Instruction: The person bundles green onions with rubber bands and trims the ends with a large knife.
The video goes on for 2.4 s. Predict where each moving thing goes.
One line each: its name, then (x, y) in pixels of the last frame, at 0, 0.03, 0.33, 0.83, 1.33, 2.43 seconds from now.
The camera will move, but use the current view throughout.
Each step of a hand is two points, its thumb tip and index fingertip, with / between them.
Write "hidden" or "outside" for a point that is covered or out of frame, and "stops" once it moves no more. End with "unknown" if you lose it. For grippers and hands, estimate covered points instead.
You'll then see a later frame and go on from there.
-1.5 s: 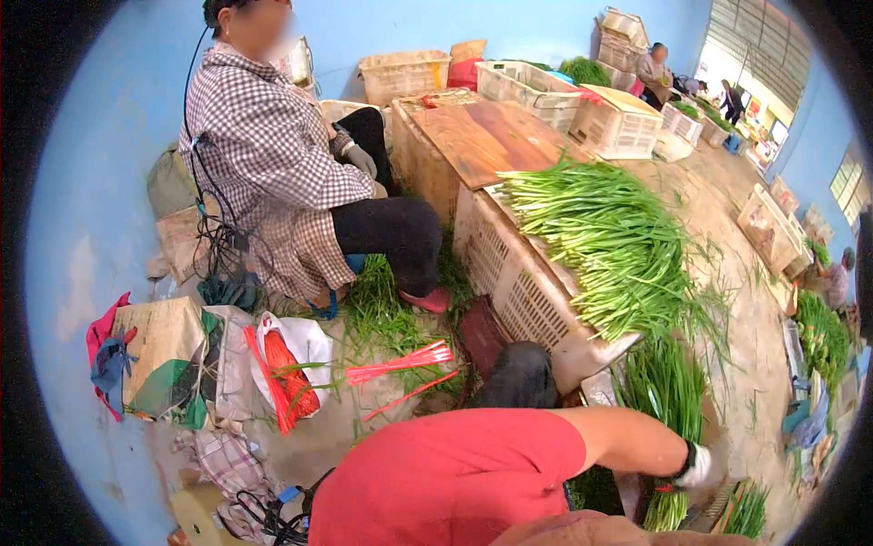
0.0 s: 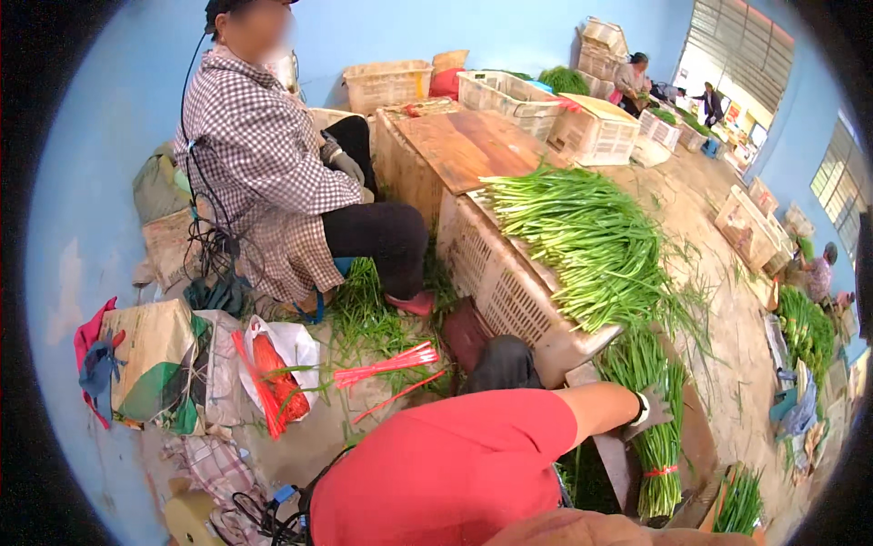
banded green onion bundle: (655, 416) (655, 417) (650, 414) (642, 411) (617, 420) (620, 412)
large knife: hidden hidden (671, 514) (658, 510) stops
left hand: (641, 429)/(669, 416) (644, 427)/(668, 416) (652, 418)/(650, 416) (663, 461)/(686, 437) (625, 484)/(654, 466) (635, 494)/(651, 476)
right hand: (648, 528)/(651, 524) (649, 527)/(654, 522) (651, 522)/(657, 517) (640, 521)/(643, 523) (640, 525)/(647, 526) (636, 527)/(632, 539)

